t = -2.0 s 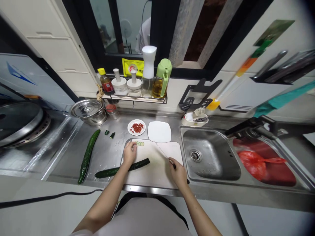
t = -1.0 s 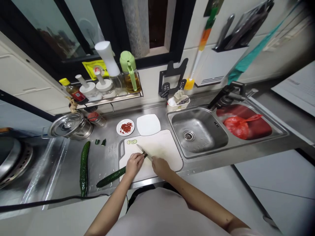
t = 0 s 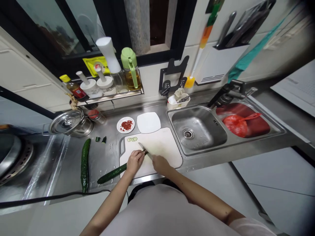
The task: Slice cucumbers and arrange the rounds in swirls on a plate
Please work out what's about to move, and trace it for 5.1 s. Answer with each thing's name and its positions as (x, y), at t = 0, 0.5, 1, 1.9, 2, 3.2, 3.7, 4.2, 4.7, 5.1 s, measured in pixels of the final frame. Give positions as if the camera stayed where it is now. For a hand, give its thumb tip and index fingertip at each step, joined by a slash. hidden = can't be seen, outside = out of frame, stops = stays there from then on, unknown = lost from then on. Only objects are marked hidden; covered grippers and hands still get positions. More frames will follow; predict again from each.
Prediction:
kitchen knife with black handle: (148, 153) (147, 153) (148, 154) (149, 154) (150, 153) (153, 149) (156, 147) (158, 149) (158, 149) (158, 145)
thin cucumber slice: hidden hidden hidden hidden hidden (141, 147) (137, 139) stops
left hand: (143, 155)/(145, 153) (143, 155)/(145, 152) (143, 155)/(146, 152) (143, 154)/(146, 152) (143, 153)/(145, 151) (141, 146)/(140, 146) (136, 139)/(136, 139) (136, 138)/(136, 138) (135, 138)/(136, 139) (131, 143)/(133, 143)
right hand: (154, 160)/(153, 160) (154, 160)/(152, 160) (154, 160)/(152, 160) (155, 157)/(153, 159) (156, 157)/(155, 158) (160, 147)/(155, 144) (164, 147)/(160, 142) (167, 151)/(163, 145) (167, 152)/(163, 145) (165, 149)/(162, 145)

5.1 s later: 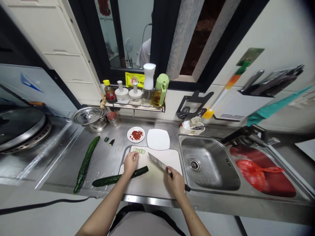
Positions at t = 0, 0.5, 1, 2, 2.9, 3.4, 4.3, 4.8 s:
kitchen knife with black handle: (162, 166) (159, 163) (158, 164) (150, 168) (150, 172) (151, 172) (150, 172) (156, 168)
left hand: (137, 154)/(138, 154) (142, 169)/(144, 167) (142, 170)/(143, 168) (144, 171)/(147, 168) (145, 170)/(148, 168) (144, 170)/(148, 168) (144, 170)/(148, 168) (143, 165)/(144, 163)
right hand: (170, 172)/(166, 167) (162, 171)/(159, 170) (161, 172)/(159, 176) (155, 178)/(154, 176) (156, 181)/(154, 179) (156, 183)/(155, 180) (155, 181)/(152, 179) (163, 175)/(159, 173)

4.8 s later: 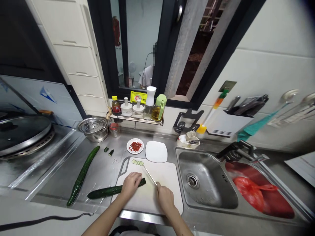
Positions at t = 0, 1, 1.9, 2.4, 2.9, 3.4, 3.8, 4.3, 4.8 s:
kitchen knife with black handle: (153, 180) (160, 179) (162, 180) (162, 180) (160, 177) (151, 180) (147, 180) (147, 182) (147, 183)
left hand: (140, 176)/(142, 175) (139, 161)/(140, 161) (142, 163)/(142, 163) (139, 161)/(139, 161) (131, 171)/(131, 169) (142, 182)/(144, 181) stops
right hand: (160, 188)/(157, 186) (169, 184)/(166, 176) (170, 185)/(168, 178) (170, 186)/(167, 179) (168, 185)/(165, 178) (155, 186)/(155, 187) (152, 188)/(151, 189) (152, 193)/(151, 194) (151, 191)/(150, 192)

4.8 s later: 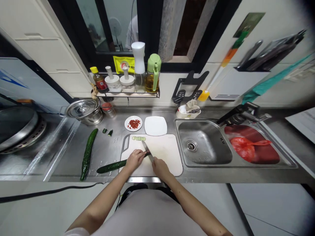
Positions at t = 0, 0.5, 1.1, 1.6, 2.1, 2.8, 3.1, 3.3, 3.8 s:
kitchen knife with black handle: (150, 155) (149, 155) (149, 155) (148, 154) (149, 152) (157, 152) (156, 153) (156, 155) (162, 156)
left hand: (144, 155)/(147, 153) (144, 154)/(147, 152) (144, 154)/(147, 152) (144, 154)/(147, 152) (144, 154)/(146, 152) (140, 142)/(142, 140) (149, 149)/(149, 147) (148, 151)/(149, 149) (145, 145)/(146, 145)
right hand: (154, 161)/(154, 162) (155, 163)/(154, 163) (154, 162)/(153, 161) (154, 162)/(152, 161) (154, 159)/(154, 158) (164, 155)/(159, 149) (162, 155)/(158, 149) (162, 157)/(158, 152) (169, 162)/(166, 155)

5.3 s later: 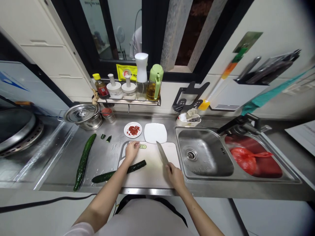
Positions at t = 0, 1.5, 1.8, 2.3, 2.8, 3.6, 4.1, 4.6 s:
kitchen knife with black handle: (164, 158) (148, 164) (149, 167) (147, 164) (146, 164) (146, 162) (151, 161) (156, 166)
left hand: (138, 144)/(139, 143) (143, 164)/(145, 162) (142, 164)/(145, 162) (142, 164)/(145, 162) (142, 164)/(145, 162) (142, 164)/(145, 162) (140, 161)/(141, 159) (149, 160)/(149, 157)
right hand: (168, 165)/(167, 166) (153, 172)/(152, 172) (154, 175)/(153, 174) (151, 171)/(150, 170) (151, 171)/(150, 170) (150, 169)/(149, 168) (157, 167)/(154, 166) (161, 168)/(157, 161)

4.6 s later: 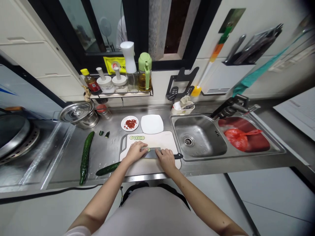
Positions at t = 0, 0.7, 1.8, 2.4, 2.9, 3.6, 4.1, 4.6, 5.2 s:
kitchen knife with black handle: (155, 153) (156, 155) (158, 154) (167, 148) stops
cucumber with a cut end: (118, 165) (118, 165) (118, 165) (118, 165) (120, 163) (111, 154) (108, 153) (108, 156) (110, 155)
thin cucumber slice: (148, 149) (144, 140) (145, 138) stops
left hand: (147, 148)/(148, 146) (143, 139)/(144, 140) (143, 136)/(144, 136) (134, 146)/(135, 145) (129, 165)/(132, 156) (118, 150)/(116, 144) (115, 146)/(113, 142) (121, 144)/(117, 138) (144, 139)/(145, 136)
right hand: (160, 154)/(156, 149) (163, 158)/(160, 152) (166, 158)/(162, 151) (169, 150)/(170, 150) stops

